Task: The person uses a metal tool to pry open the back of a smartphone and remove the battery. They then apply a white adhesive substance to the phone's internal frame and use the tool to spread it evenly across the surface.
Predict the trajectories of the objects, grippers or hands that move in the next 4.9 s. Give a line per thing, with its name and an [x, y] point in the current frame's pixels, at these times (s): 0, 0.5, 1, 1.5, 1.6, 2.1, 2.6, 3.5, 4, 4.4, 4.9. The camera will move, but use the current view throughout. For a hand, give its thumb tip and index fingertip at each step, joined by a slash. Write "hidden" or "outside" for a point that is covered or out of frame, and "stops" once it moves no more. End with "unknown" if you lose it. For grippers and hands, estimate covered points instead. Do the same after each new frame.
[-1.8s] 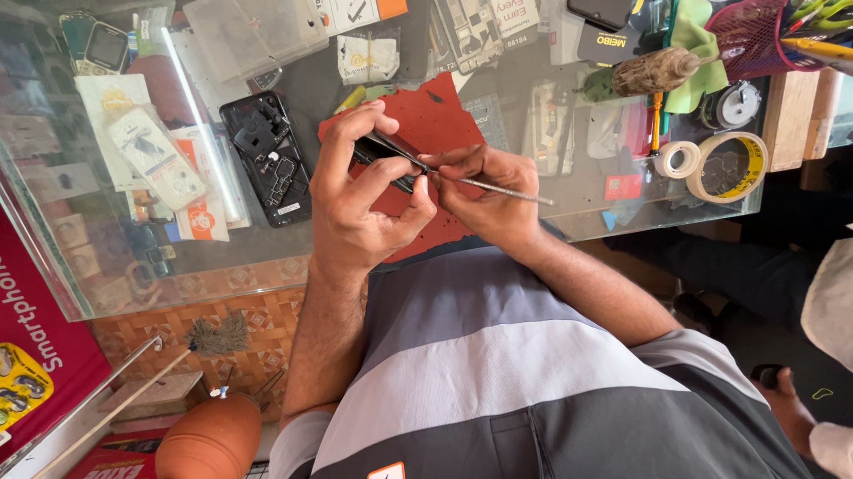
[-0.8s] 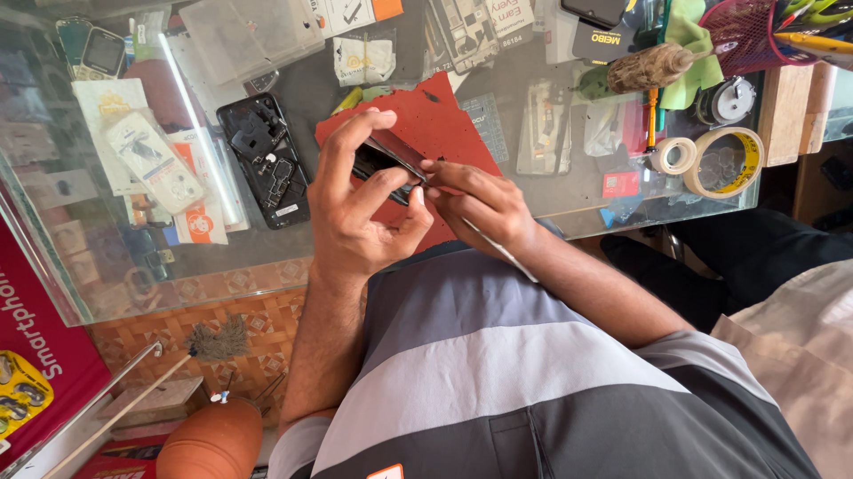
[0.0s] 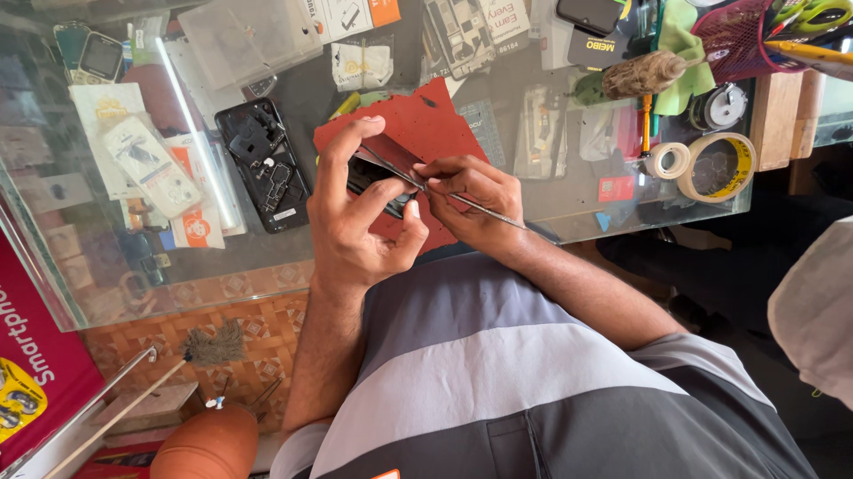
smartphone internal frame with battery: [377, 186] [377, 188] [378, 183] [387, 182] [394, 179] [388, 166] [390, 170] [388, 175] stops
cracked phone screen with yellow backing: [393, 161] [393, 159] [394, 155] [406, 156] [414, 157] [405, 146] [413, 146] [422, 147] [402, 153] [401, 152] [411, 147]
thin metal pry tool: [486, 212] [481, 197] [487, 221] [468, 187] [464, 188] [455, 179] [452, 197] [452, 200] [447, 195] [443, 193] [439, 194]
left hand: [412, 204]/[406, 185] [410, 208]/[406, 184] [416, 204]/[406, 181] [426, 199]/[409, 178] [429, 196]/[409, 168] [427, 182]/[365, 119] [428, 186]/[367, 124] [426, 192]/[364, 136] [422, 187]/[357, 131] [425, 178]/[361, 120] [427, 178]/[365, 133]
right hand: [428, 190]/[437, 187] [430, 180]/[445, 183] [437, 204]/[444, 196] [433, 186]/[432, 156] [434, 190]/[428, 152] [430, 186]/[417, 148] [433, 190]/[423, 154] [430, 184]/[441, 172] [424, 191]/[424, 155] [430, 189]/[417, 150] [430, 180]/[420, 147]

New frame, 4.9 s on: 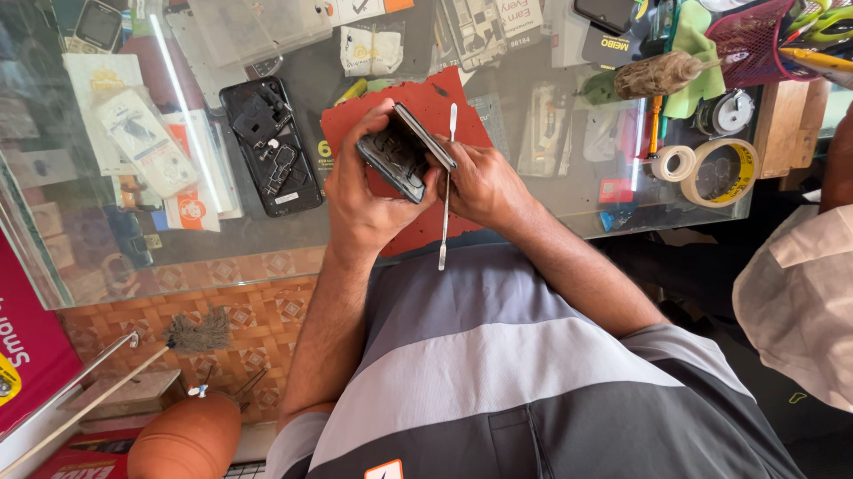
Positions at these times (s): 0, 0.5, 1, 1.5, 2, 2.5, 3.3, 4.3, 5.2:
smartphone internal frame with battery: [395, 161] [395, 155] [453, 94] [456, 101] [460, 111] [474, 93] [425, 163] [383, 144] [403, 190]
cracked phone screen with yellow backing: [424, 137] [424, 124] hidden hidden hidden hidden [417, 121] hidden [395, 152]
thin metal pry tool: [448, 186] [451, 182] [520, 117] [529, 129] [526, 127] [543, 127] [493, 164] [524, 163] [607, 184]
left hand: [439, 169]/[380, 119] [443, 167]/[378, 102] [360, 125]/[356, 91] [411, 161]/[399, 128] [419, 157]/[412, 139] [434, 178]/[411, 161] [463, 157]/[398, 122] [357, 88]/[340, 113] [373, 130]/[347, 165]
right hand: [439, 171]/[432, 137] [436, 172]/[439, 152] [478, 114]/[455, 120] [485, 124]/[467, 136] [486, 124]/[459, 135] [497, 119]/[473, 125] [456, 167]/[464, 156] [477, 165]/[472, 159] [515, 204]/[527, 188]

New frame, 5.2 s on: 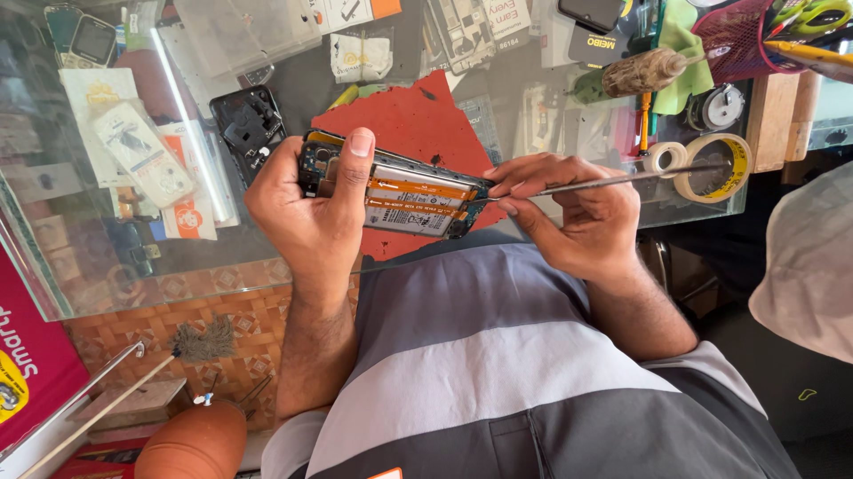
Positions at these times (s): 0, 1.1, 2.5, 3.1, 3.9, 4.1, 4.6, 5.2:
smartphone internal frame with battery: [396, 193] [399, 179] [415, 222] [412, 216] [433, 226] [435, 218] stops
cracked phone screen with yellow backing: [386, 156] [395, 142] [418, 175] [405, 182] [438, 188] [445, 183] [443, 168] [449, 174]
thin metal pry tool: [600, 182] [598, 174] [446, 218] [540, 128] [543, 108] stops
grimy needle-tip squeeze bottle: [644, 73] [644, 73] [644, 73] [644, 73] [643, 80] [585, 160] [553, 207] [527, 210]
left hand: [363, 134]/[340, 170] [360, 107]/[342, 147] [436, 230]/[428, 193] [412, 215]/[412, 173] [438, 239]/[425, 193] [444, 234]/[427, 185] [452, 238]/[419, 172] [456, 243]/[411, 166]
right hand: [508, 205]/[520, 189] [536, 209]/[544, 205] [441, 196]/[448, 187] [527, 140]/[535, 122] [606, 91]/[671, 51] [576, 181]/[621, 126] [549, 225]/[558, 179] [520, 226]/[530, 184]

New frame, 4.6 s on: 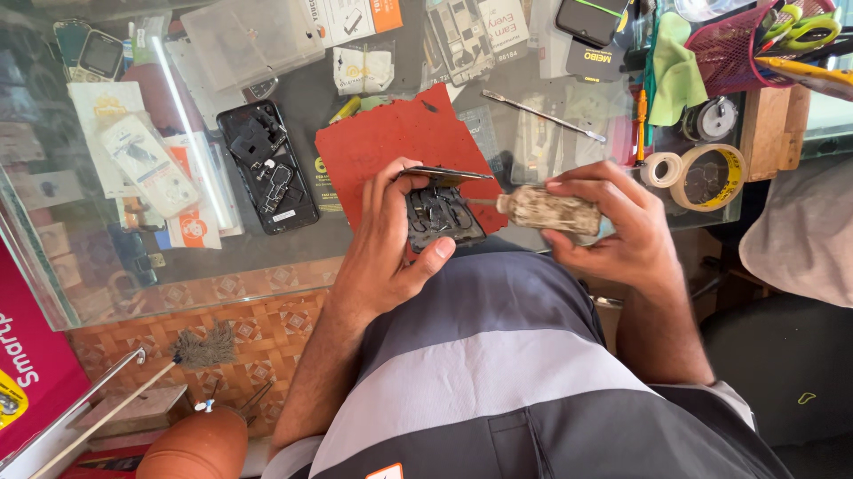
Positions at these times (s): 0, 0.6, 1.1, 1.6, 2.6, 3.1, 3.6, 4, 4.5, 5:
smartphone internal frame with battery: [440, 216] [440, 220] [441, 222] [448, 220] [454, 230] [453, 226] [454, 220] [455, 216] [473, 226] [471, 220]
cracked phone screen with yellow backing: [444, 174] [450, 180] [443, 186] [440, 174] [377, 116] [371, 116] [347, 107] [327, 110] [304, 160] [284, 187]
grimy needle-tip squeeze bottle: [550, 212] [523, 215] [517, 214] [545, 197] [573, 87] [556, 51] stops
left hand: [452, 242]/[420, 178] [457, 247]/[413, 172] [450, 244]/[431, 197] [459, 258]/[433, 177] [387, 154]/[366, 108] [370, 147]/[351, 113] [354, 146]/[320, 114] [343, 153]/[299, 125] [334, 172]/[283, 156] [350, 232]/[305, 170]
right hand: [547, 230]/[556, 185] [518, 231]/[528, 190] [507, 231]/[517, 189] [542, 213]/[554, 171] [574, 107]/[621, 78] [530, 133]/[547, 123] [473, 227]/[469, 207] [482, 228]/[490, 212] [485, 232]/[497, 224] [494, 242]/[501, 236]

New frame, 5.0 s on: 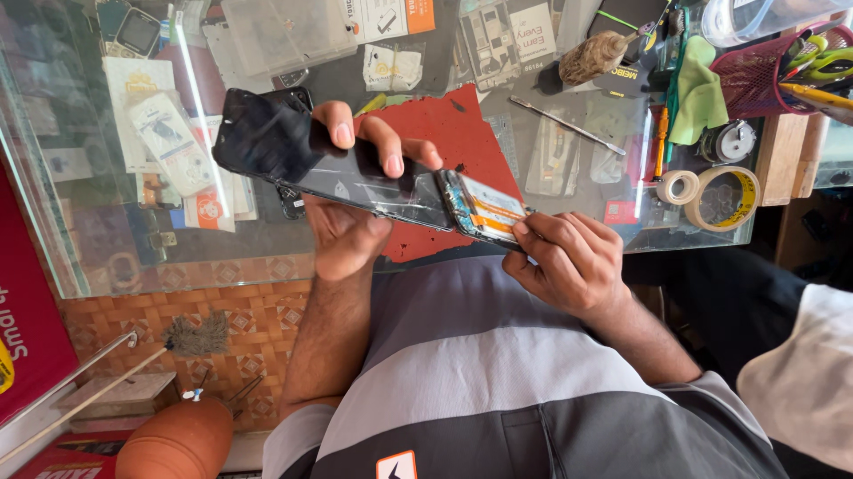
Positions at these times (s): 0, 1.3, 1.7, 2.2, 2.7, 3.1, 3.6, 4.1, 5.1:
smartphone internal frame with battery: [496, 213] [505, 222] [498, 213] [479, 222] [471, 220] [469, 217] [471, 214] stops
cracked phone screen with yellow backing: [331, 160] [315, 194] [339, 194] [370, 81] [392, 64] [414, 56] [412, 52] [402, 54] [385, 59]
left hand: [389, 209]/[352, 145] [408, 261]/[339, 167] [422, 246]/[349, 167] [404, 139]/[278, 92] [405, 144]/[361, 82] [407, 120]/[365, 52] [408, 109]/[368, 46] [406, 108]/[370, 51] [404, 105]/[360, 58]
right hand: [516, 236]/[526, 229] [505, 258]/[528, 246] [510, 241]/[527, 231] [508, 228]/[502, 213] [499, 227]/[499, 215] [496, 219]/[498, 211] [496, 217]/[502, 210] stops

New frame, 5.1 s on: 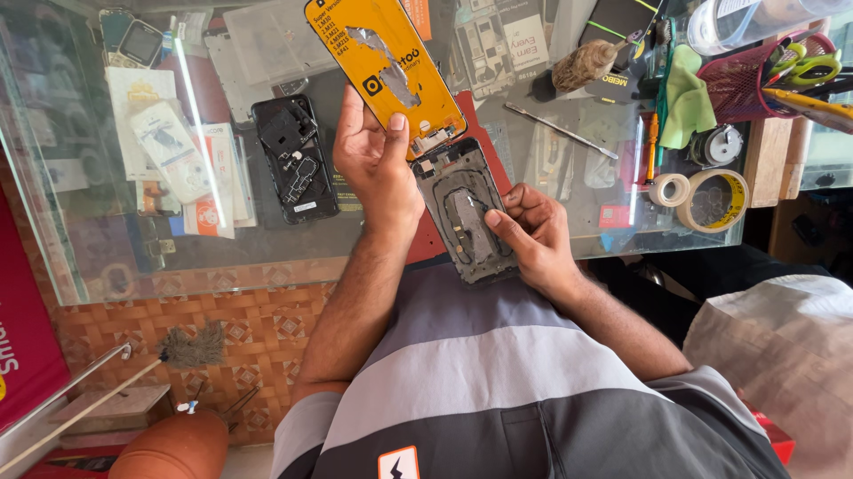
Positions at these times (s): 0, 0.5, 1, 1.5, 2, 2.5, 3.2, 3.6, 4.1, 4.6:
smartphone internal frame with battery: [467, 213] [466, 212] [464, 210] [490, 197] [514, 175] [455, 166] [428, 148] [436, 154] [422, 174] [422, 181]
cracked phone screen with yellow backing: [384, 69] [380, 69] [376, 69] [236, 44] [170, 170] stops
left hand: [403, 112]/[360, 68] [401, 115]/[358, 69] [398, 116]/[354, 72] [266, 96]/[204, 50] [162, 202]/[126, 178] [461, 199]/[448, 170] [420, 173]/[406, 147] [450, 193]/[403, 130] [441, 207]/[395, 135] [437, 213]/[397, 140]
right hand: [492, 216]/[497, 213] [492, 214]/[496, 214] [490, 214]/[496, 217] [514, 204]/[527, 202] [535, 179]/[545, 176] [481, 182]/[486, 170] [838, 104]/outside unknown

